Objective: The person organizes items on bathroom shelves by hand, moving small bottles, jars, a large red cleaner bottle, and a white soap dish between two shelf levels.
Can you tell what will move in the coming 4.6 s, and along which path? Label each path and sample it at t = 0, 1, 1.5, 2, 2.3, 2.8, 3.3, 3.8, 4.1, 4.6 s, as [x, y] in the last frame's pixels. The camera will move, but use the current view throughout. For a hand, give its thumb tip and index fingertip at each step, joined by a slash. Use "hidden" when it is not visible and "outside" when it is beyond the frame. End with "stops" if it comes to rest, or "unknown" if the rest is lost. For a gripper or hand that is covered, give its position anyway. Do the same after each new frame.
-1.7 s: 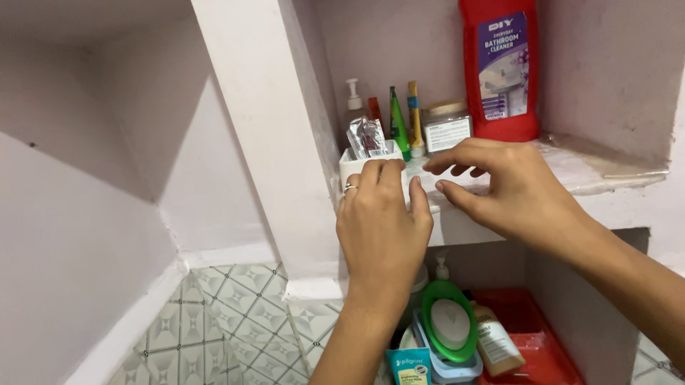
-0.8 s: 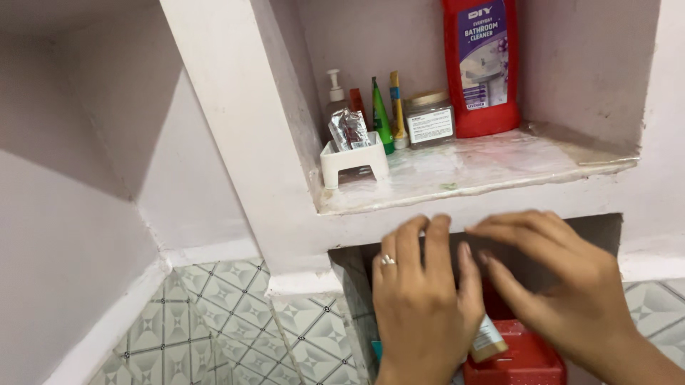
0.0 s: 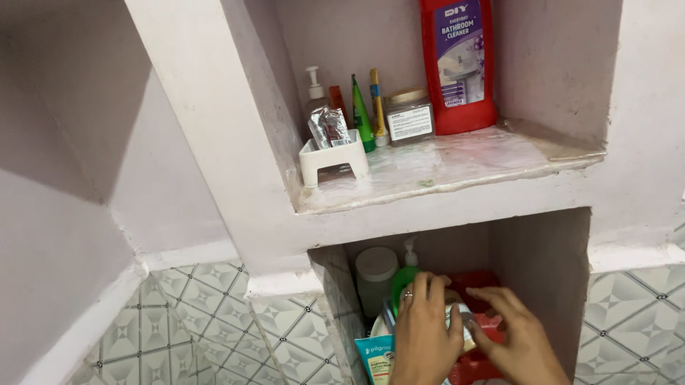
yellow L'Oreal bottle with black cap: [464, 329] [454, 312] [460, 309] [460, 291] [440, 278] [443, 279] [437, 270] [437, 288] [442, 301] [454, 310]
green oval soap dish: [405, 287] [405, 287] [410, 285] [400, 280] [371, 278] [435, 357] stops
white oval soap bar: [410, 303] [410, 303] [411, 297] [427, 307] hidden hidden hidden hidden hidden hidden
left hand: [453, 312]/[444, 283] [458, 328]/[453, 295] [447, 332]/[440, 299] [439, 332]/[439, 297] [445, 332]/[433, 285] [442, 302]/[426, 276] [459, 295]/[420, 268] [461, 314]/[426, 274] [465, 328]/[428, 284] [473, 336]/[434, 288]
right hand: [470, 325]/[470, 287] [463, 327]/[467, 316] [461, 325]/[484, 312] [477, 296]/[498, 299] [461, 296]/[479, 290] [458, 305]/[486, 281] [446, 303]/[465, 265] [444, 320]/[462, 273] [448, 331]/[466, 281] [450, 344]/[474, 286]

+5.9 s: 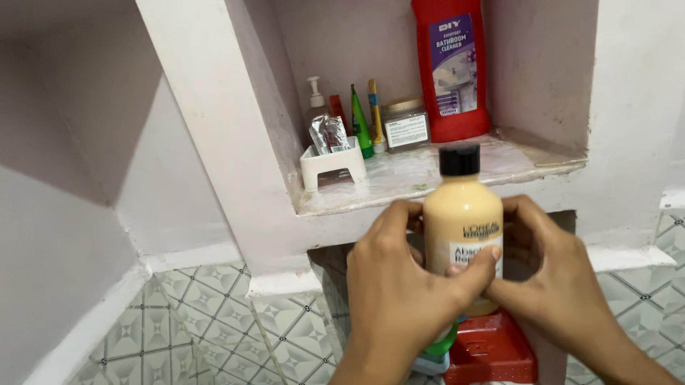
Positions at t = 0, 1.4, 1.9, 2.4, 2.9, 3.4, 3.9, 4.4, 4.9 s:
yellow L'Oreal bottle with black cap: [463, 235] [397, 128] [389, 126] [384, 124] [379, 122] stops
left hand: [489, 250]/[431, 220] [414, 139]/[371, 123] [387, 134]/[364, 117] [333, 132]/[348, 124] [325, 139]/[340, 132] [325, 134]/[336, 135] [328, 133]/[337, 133] [336, 134]/[337, 132] [331, 128]/[337, 124]
right hand: [469, 271]/[480, 219] [407, 154]/[418, 113] [386, 148]/[410, 112] [380, 147]/[403, 112] [372, 143]/[394, 109] [373, 133]/[398, 107] [369, 139]/[395, 114] [380, 122]/[401, 87] [379, 118]/[389, 92]

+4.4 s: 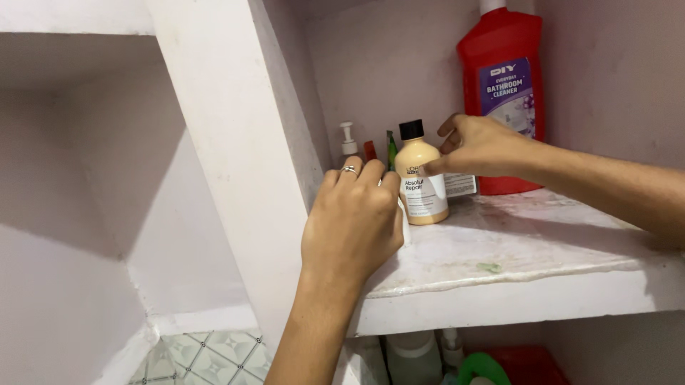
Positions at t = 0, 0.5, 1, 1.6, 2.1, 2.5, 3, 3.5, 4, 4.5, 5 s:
left hand: [382, 200]/[383, 199] [376, 194]/[385, 189] [376, 195]/[386, 188] [404, 139]/[397, 109] [404, 124]/[410, 119] [414, 128]/[407, 116] [404, 129]/[413, 119] [403, 127]/[409, 121] [411, 123]/[423, 111] [393, 130]/[396, 122] [396, 129]/[398, 123]
right hand: [428, 178]/[451, 135] [427, 173]/[436, 141] [425, 171]/[437, 145] [452, 143]/[439, 131] [452, 138]/[437, 137] [432, 142]/[436, 138] [424, 155]/[437, 145] [424, 176]/[437, 150] [422, 185]/[432, 148] [436, 173]/[439, 146] [469, 157]/[453, 148]

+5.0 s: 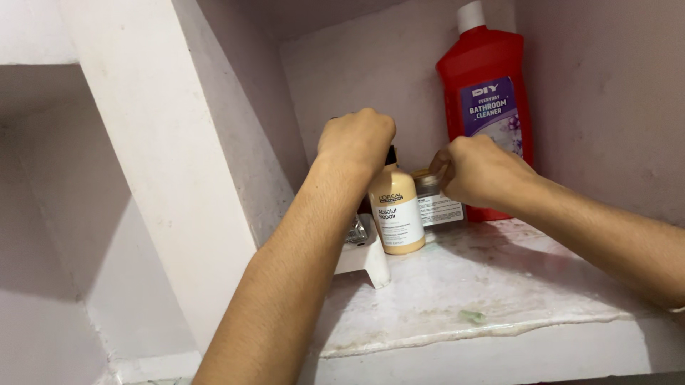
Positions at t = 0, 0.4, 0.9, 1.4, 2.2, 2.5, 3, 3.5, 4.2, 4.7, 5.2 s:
left hand: [372, 154]/[375, 147] [376, 154]/[379, 147] [380, 166]/[385, 147] [382, 160]/[385, 147] [391, 164]/[398, 133] [390, 176]/[397, 145] [396, 248]/[390, 215] [442, 292]/[430, 235] outside/[428, 344] outside outside
right hand: [456, 186]/[439, 174] [467, 189]/[437, 173] [430, 207]/[426, 172] [412, 215]/[425, 180] [431, 182]/[418, 163] [437, 192]/[415, 168] [464, 245]/[439, 200] [485, 298]/[462, 237] outside/[553, 370] outside outside

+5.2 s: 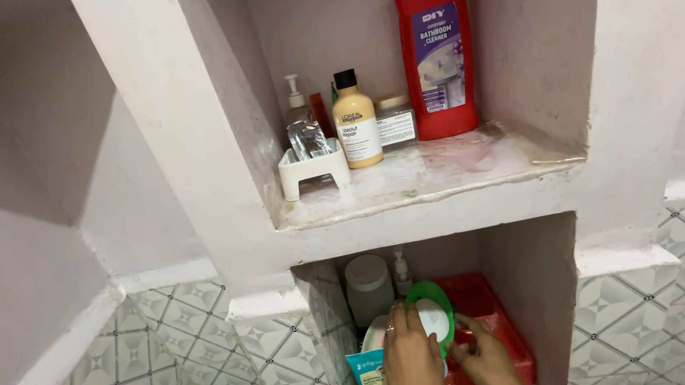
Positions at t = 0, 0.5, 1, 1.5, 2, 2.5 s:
green oval soap dish: [430, 318] [430, 317] [443, 312] [475, 343] [554, 369] [522, 230]
white oval soap bar: [431, 320] [433, 323] [442, 315] [455, 318] [423, 350] [281, 221]
left hand: [434, 341]/[409, 304] [437, 352]/[418, 307] [452, 337]/[427, 299] [453, 331]/[415, 281] [416, 359]/[390, 290] [348, 224]/[300, 177]
right hand: [446, 343]/[458, 316] [453, 331]/[453, 325] [461, 317]/[460, 311] [485, 325]/[477, 322] [550, 316]/[534, 317] [551, 173]/[539, 189]

